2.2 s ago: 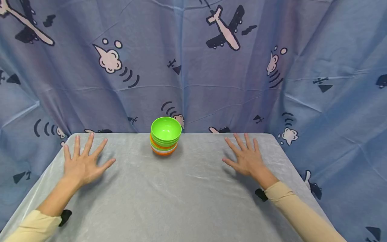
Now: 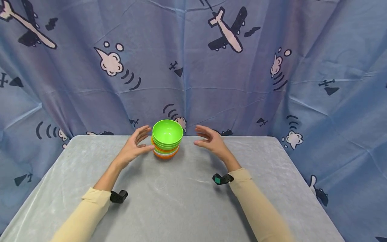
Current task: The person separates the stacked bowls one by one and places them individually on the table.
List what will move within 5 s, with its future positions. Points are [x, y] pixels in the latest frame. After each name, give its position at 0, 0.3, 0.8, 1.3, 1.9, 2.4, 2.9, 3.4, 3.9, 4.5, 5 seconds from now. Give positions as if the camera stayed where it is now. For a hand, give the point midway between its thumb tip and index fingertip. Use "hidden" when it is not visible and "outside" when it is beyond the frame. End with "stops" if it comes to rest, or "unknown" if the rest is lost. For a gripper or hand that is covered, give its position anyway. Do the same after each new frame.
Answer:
green plastic bowl: [167, 132] [167, 132] [167, 132] [168, 133] [168, 132] [169, 129] [184, 119] [198, 123] [205, 131] [202, 139] [198, 143]
left hand: [158, 136] [163, 134] [166, 134] [169, 133] stops
right hand: [202, 134] [194, 132] [190, 131] [184, 129] [179, 132] [180, 129] [195, 120] [208, 123] [215, 130] [212, 139] [208, 142]

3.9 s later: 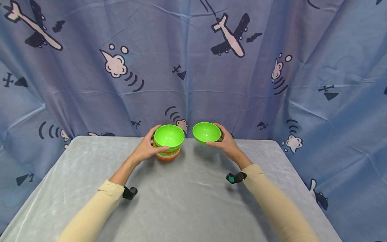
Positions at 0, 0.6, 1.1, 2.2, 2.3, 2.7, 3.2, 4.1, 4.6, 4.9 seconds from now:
green plastic bowl: [207, 133] [203, 142] [199, 145] stops
right hand: [217, 133] [213, 142] [208, 145] [206, 143] [207, 144] [211, 139] [208, 134] [201, 128] [185, 132] [180, 135]

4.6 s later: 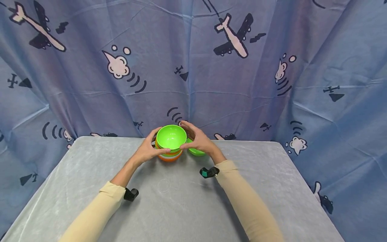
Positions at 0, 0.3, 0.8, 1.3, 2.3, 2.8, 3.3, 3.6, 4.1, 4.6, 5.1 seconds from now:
green plastic bowl: [172, 138] [172, 138] [172, 138] [174, 134] [211, 131] [226, 137] [229, 141] [229, 143] [227, 145] stops
right hand: [187, 134] [182, 136] [182, 137] [184, 132] [220, 130] [235, 136] [239, 140] [239, 142] [237, 144] stops

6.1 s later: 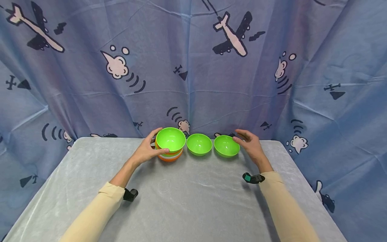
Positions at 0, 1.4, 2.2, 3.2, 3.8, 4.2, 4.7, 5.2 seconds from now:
green plastic bowl: [171, 140] [171, 140] [171, 140] [172, 143] [172, 142] [177, 134] [189, 133] [193, 138]
right hand: [241, 134] [203, 136] [187, 138] [182, 142] [183, 140] [188, 133] [199, 132] [204, 137]

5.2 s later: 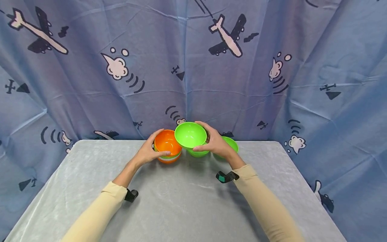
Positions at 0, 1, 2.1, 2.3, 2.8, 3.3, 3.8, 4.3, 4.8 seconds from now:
green plastic bowl: [190, 136] [211, 142] [244, 145] [248, 145] [255, 144] [254, 146] stops
right hand: [201, 135] [221, 142] [252, 144] [257, 144] [265, 144] stops

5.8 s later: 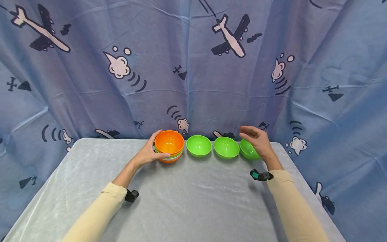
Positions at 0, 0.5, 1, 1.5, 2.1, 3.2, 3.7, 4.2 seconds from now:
orange plastic bowl: [169, 143] [169, 143] [169, 143] [169, 143] [170, 142] [171, 141] [183, 132] [205, 133]
right hand: [247, 131] [226, 129] [205, 130] [193, 134] [181, 140] [181, 139] [194, 131] [215, 132]

